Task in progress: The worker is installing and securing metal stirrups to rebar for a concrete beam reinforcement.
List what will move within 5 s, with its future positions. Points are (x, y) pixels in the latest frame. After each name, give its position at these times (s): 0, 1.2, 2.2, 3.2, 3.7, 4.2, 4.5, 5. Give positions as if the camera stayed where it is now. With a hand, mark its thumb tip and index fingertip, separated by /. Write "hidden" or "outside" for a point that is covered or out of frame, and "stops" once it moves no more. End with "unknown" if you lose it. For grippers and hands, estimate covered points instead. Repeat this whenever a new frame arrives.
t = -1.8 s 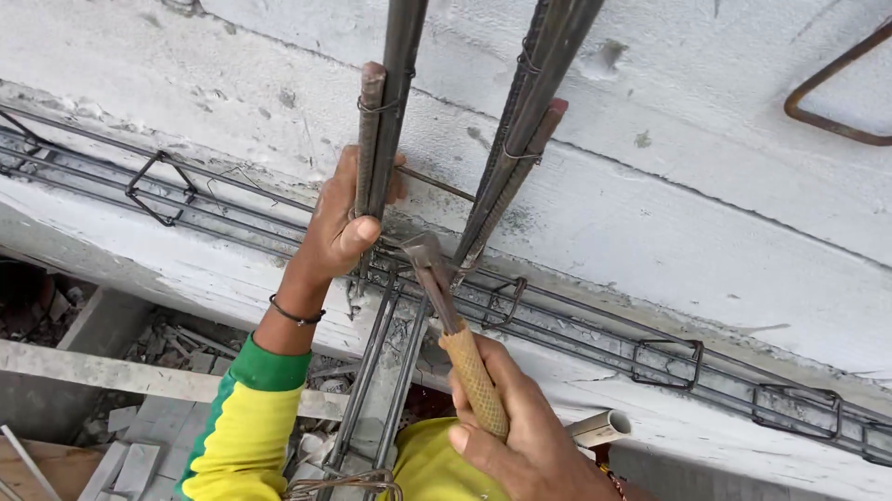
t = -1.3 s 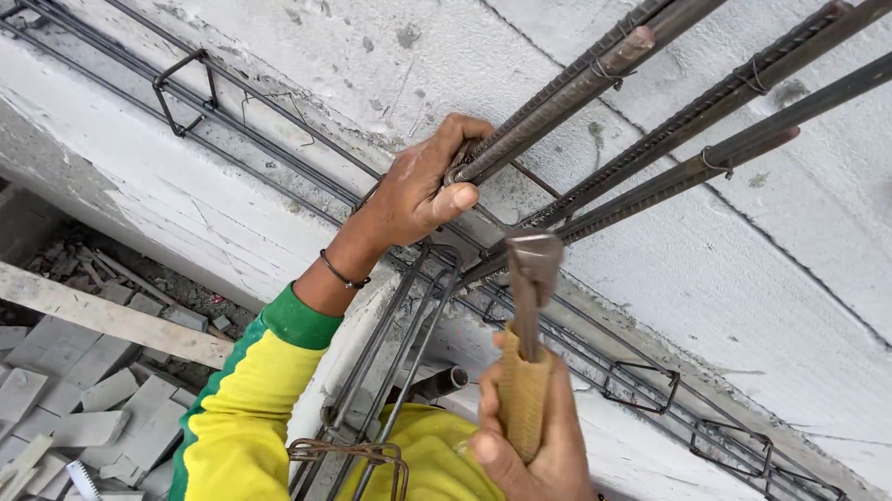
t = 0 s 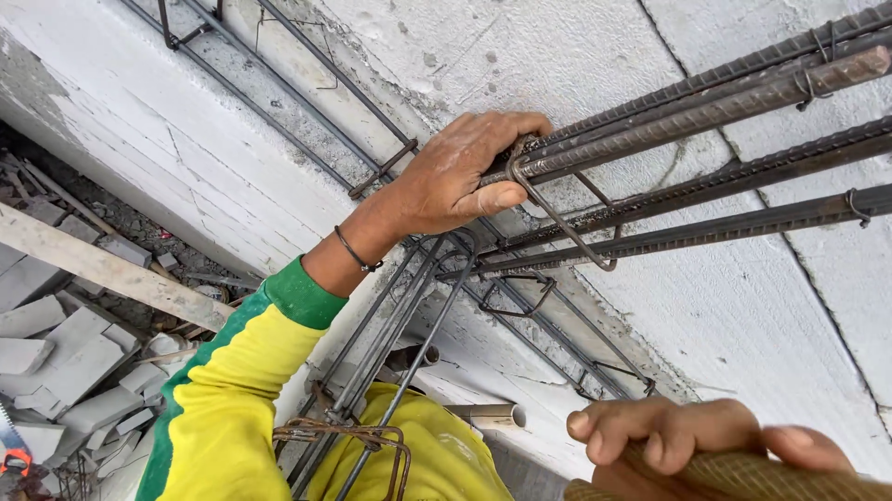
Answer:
pincers with tan hose-covered handles: (767, 480) (778, 430) (580, 274) (687, 440) (630, 318) (588, 414) (599, 364) (569, 336)
rectangular steel stirrup: (564, 206) (551, 198) (550, 180) (538, 218) (536, 222) (542, 234) (544, 241) (542, 230)
left hand: (519, 204)/(546, 133) (516, 196)/(551, 123) (468, 189)/(495, 110) (520, 232)/(536, 142) (522, 225)/(517, 139) (521, 234)/(532, 149) (524, 245)/(539, 157) (523, 228)/(539, 144)
right hand: (670, 434)/(661, 364) (637, 442)/(617, 357) (642, 286)/(550, 281) (617, 462)/(612, 370) (633, 361)/(619, 323) (590, 466)/(556, 384) (595, 434)/(519, 329) (616, 365)/(519, 305)

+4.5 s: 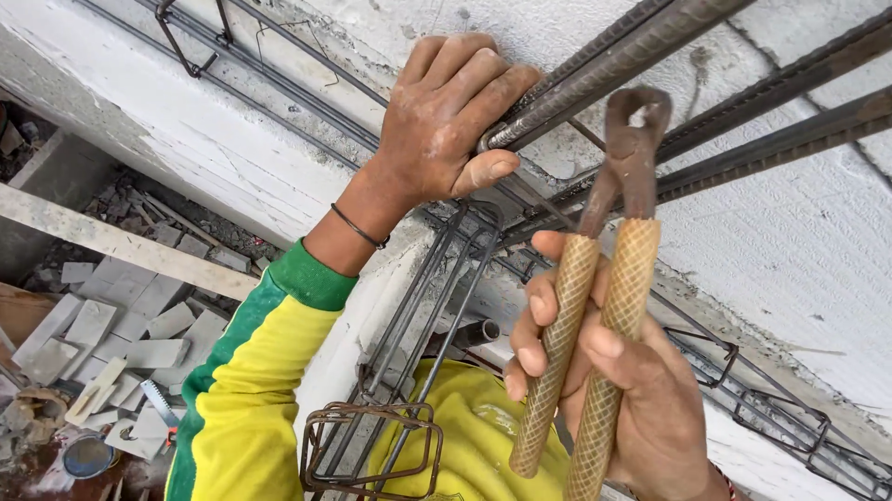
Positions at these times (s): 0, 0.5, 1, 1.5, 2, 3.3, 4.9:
pincers with tan hose-covered handles: (599, 278) (570, 256) (622, 237) (607, 359) (552, 369) (423, 297) (488, 331)
rectangular steel stirrup: (551, 167) (551, 157) (574, 141) (550, 165) (538, 190) stops
left hand: (512, 169)/(525, 72) (513, 152)/(523, 57) (509, 133)/(523, 53) (501, 170)/(514, 92) (428, 400)/(387, 350) outside outside
right hand: (589, 347)/(519, 258) (612, 273)/(518, 234) (664, 231)/(564, 210) (588, 401)/(598, 328) (564, 396)/(564, 334) (448, 311)/(433, 258) outside

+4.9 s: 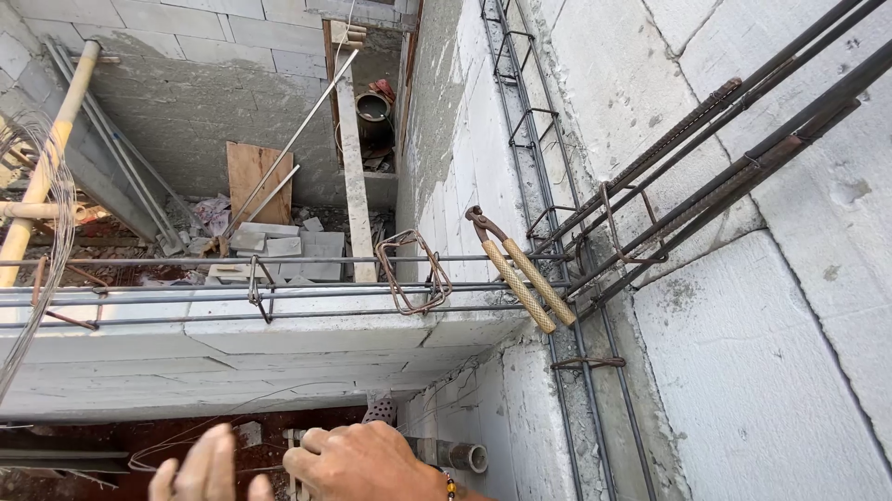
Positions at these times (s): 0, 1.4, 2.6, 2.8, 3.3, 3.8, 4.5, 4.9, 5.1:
rectangular steel stirrup: (633, 225) (633, 225) (633, 225) (633, 225) (654, 239) (648, 226) (655, 225) stops
thin tie wire strand: (174, 443) (504, 384) (716, 381) (627, 308) (626, 269) (626, 271) (607, 271) (591, 307) (559, 322)
left hand: (271, 457)/(241, 432) (491, 395)/(496, 395) (527, 483)/(543, 455) (562, 408)/(576, 389) (633, 231)/(654, 227) (637, 206)/(634, 208) (608, 260)/(588, 267) (623, 272)/(610, 287) (609, 287)/(603, 296)
right hand: (306, 485)/(312, 469) (575, 374)/(577, 342) (763, 413)/(754, 410) (642, 319)/(637, 308) (625, 273)/(623, 269) (616, 280)/(620, 268) (611, 282)/(621, 262) (590, 312)/(612, 287) (573, 311)/(592, 285)

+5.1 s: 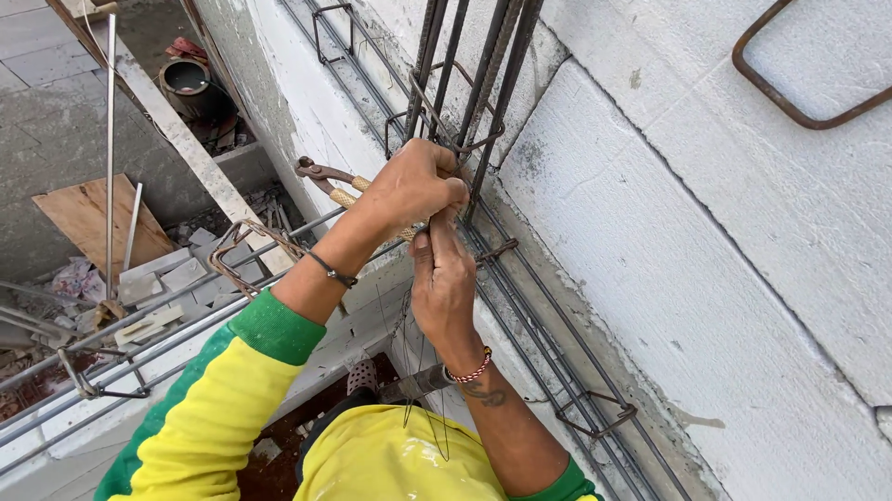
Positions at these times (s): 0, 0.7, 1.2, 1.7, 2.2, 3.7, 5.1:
pincers with tan hose-covered handles: (353, 192) (353, 192) (470, 317) (481, 269) (458, 245) (425, 221) (460, 207)
thin tie wire strand: (425, 244) (393, 316) (401, 300) (463, 189) (463, 172) (465, 185) (464, 193)
left hand: (455, 185)/(455, 196) (444, 182)/(440, 178) (443, 178)/(434, 172) (454, 149)/(473, 189) (454, 158)/(455, 186) (488, 216)/(490, 208) (486, 198)/(496, 214)
right hand: (423, 230)/(433, 193) (393, 230)/(405, 194) (452, 356)/(464, 344) (464, 321)/(456, 269) (454, 298)/(444, 259) (445, 305)/(409, 273) (498, 316)/(485, 307)

